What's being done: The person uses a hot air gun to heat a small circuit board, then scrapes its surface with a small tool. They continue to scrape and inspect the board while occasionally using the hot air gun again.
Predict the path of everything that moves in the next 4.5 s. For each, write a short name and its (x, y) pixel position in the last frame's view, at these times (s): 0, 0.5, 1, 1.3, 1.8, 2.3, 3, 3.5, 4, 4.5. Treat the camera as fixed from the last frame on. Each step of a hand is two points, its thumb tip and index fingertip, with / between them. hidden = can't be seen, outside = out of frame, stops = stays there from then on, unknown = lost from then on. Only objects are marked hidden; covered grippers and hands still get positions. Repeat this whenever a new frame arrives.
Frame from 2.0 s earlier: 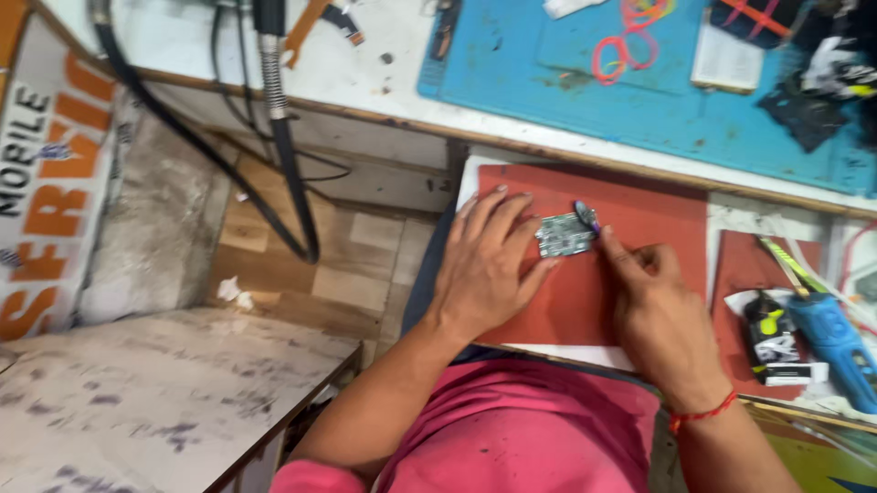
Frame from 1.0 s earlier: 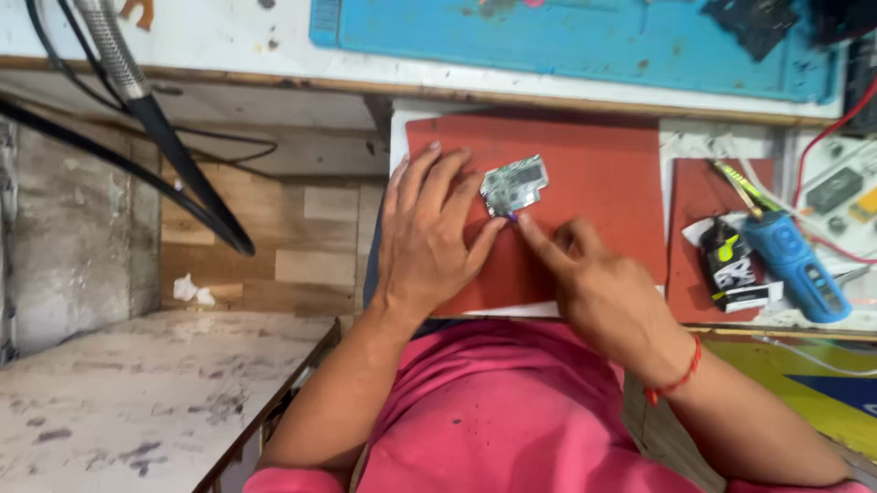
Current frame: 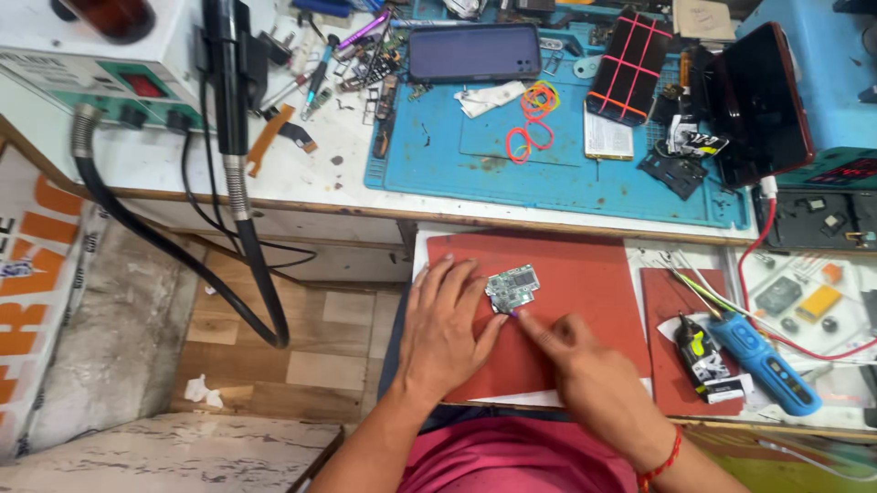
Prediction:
small purple cleaning brush: (510, 307) (513, 303) (528, 298) (536, 275) (532, 279) (534, 288) (539, 289) (538, 279) (526, 301) (520, 307)
right hand: (574, 361)/(527, 310) (573, 351)/(528, 305) (578, 348)/(546, 308) (583, 339)/(551, 291) (582, 342)/(546, 294) (580, 346)/(543, 296) (573, 348)/(547, 289) (582, 338)/(551, 291) (574, 354)/(538, 309) (578, 358)/(537, 309)

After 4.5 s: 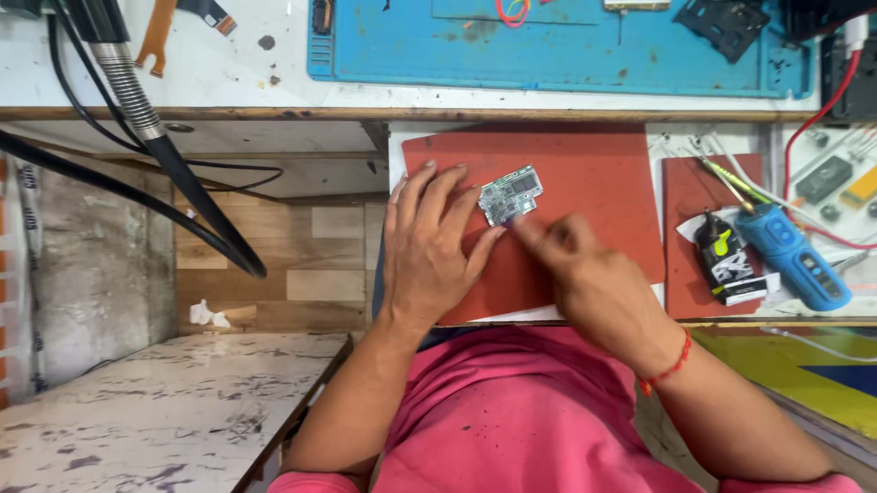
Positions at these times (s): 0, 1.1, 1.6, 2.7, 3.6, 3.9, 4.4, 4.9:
small purple cleaning brush: (506, 216) (536, 177) (530, 178) (502, 219) (513, 187) (505, 213) (510, 191) (520, 176)
right hand: (573, 266)/(524, 217) (585, 243)/(556, 192) (577, 244)/(546, 192) (557, 267)/(516, 222) (569, 251)/(528, 199) (560, 266)/(515, 217) (563, 246)/(527, 204) (568, 237)/(538, 189)

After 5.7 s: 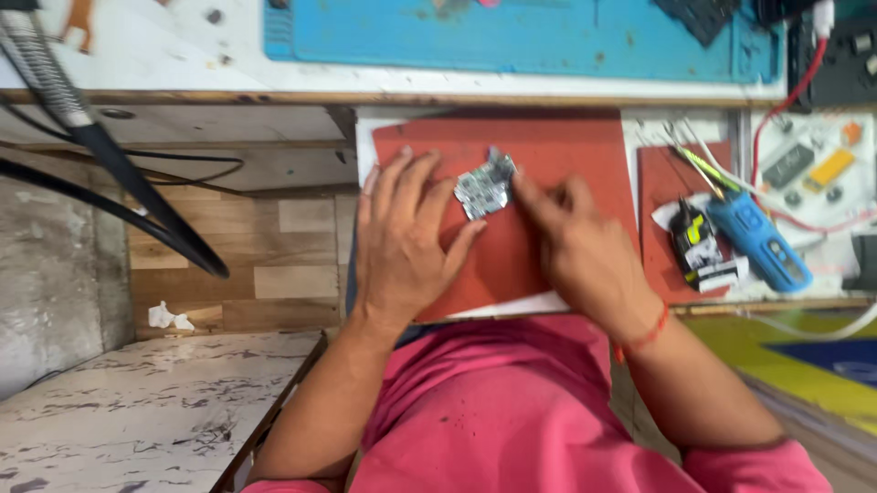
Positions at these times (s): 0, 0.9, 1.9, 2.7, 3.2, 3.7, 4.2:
small purple cleaning brush: (502, 164) (497, 165) (480, 182) (474, 200) (494, 184) (470, 195) (460, 197)
left hand: (478, 224)/(450, 177) (476, 223)/(451, 182) (473, 223)/(450, 180) (463, 227)/(438, 183) (464, 225)/(443, 183) (471, 215)/(442, 173) (458, 224)/(430, 183)
right hand: (549, 230)/(517, 179) (551, 238)/(517, 181) (540, 241)/(498, 193) (523, 245)/(478, 192) (545, 225)/(496, 175) (533, 225)/(473, 184) (532, 228)/(476, 200)

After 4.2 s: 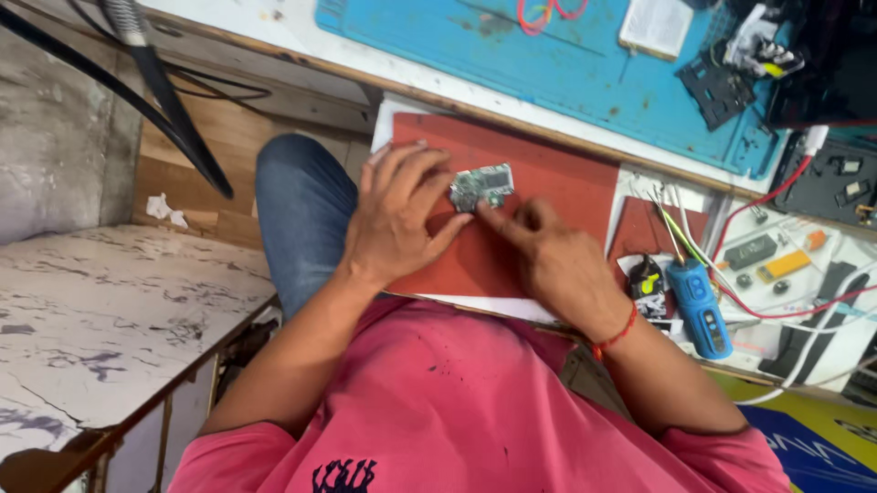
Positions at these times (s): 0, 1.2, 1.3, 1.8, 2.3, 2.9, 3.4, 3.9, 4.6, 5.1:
small purple cleaning brush: (471, 197) (476, 200) (507, 181) (500, 166) (518, 177) (481, 205) (482, 202) (480, 203) (494, 199) (503, 182)
left hand: (464, 221)/(449, 179) (468, 221)/(460, 176) (464, 225)/(457, 174) (459, 224)/(445, 180) (475, 230)/(470, 181) stops
right hand: (529, 242)/(485, 204) (508, 256)/(478, 201) (527, 226)/(513, 177) (529, 242)/(502, 188) (546, 248)/(523, 195) (522, 254)/(499, 201) (528, 253)/(502, 200) (527, 249)/(501, 198) (533, 248)/(514, 193) (534, 249)/(510, 196)

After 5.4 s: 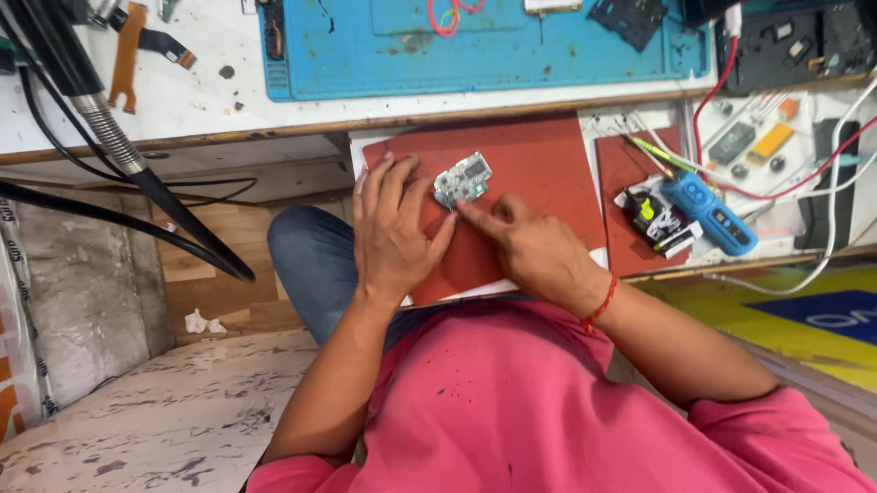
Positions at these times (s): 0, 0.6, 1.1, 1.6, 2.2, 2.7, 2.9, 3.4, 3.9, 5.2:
small purple cleaning brush: (451, 199) (476, 145) (445, 162) (465, 187) (466, 177) (466, 163) (452, 189) (450, 192) (452, 187) (460, 161)
right hand: (512, 227)/(469, 189) (516, 213)/(485, 175) (504, 231)/(468, 181) (498, 231)/(464, 175) (498, 217)/(468, 171) (511, 215)/(481, 179) (506, 222)/(467, 186) (506, 223)/(467, 189) (513, 224)/(475, 186) (511, 225)/(480, 181)

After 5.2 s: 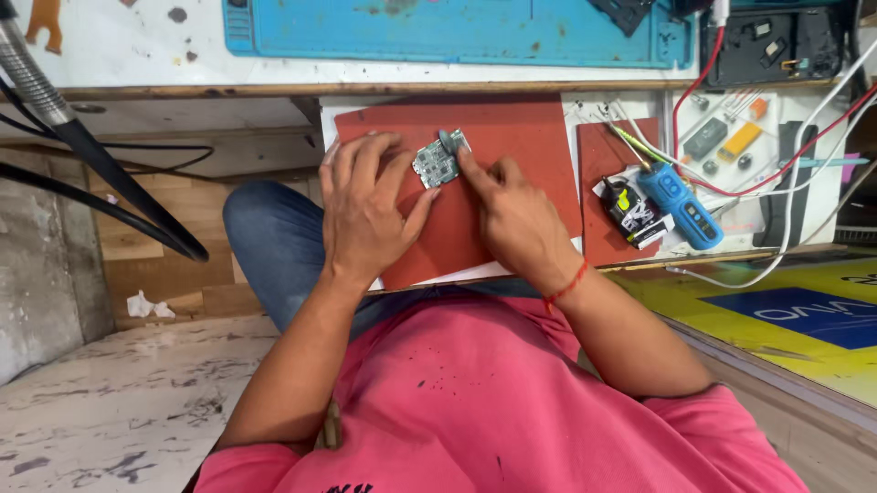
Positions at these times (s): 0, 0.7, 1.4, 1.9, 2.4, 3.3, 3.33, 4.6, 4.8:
small purple cleaning brush: (449, 142) (449, 150) (440, 163) (435, 179) (446, 169) (437, 174) (436, 170) (443, 169) (436, 180)
right hand: (497, 212)/(468, 165) (487, 201)/(462, 161) (490, 202)/(457, 163) (487, 204)/(454, 166) (493, 201)/(462, 166) (491, 208)/(454, 169) (493, 205)/(458, 166) (496, 213)/(460, 173) (484, 218)/(448, 182)

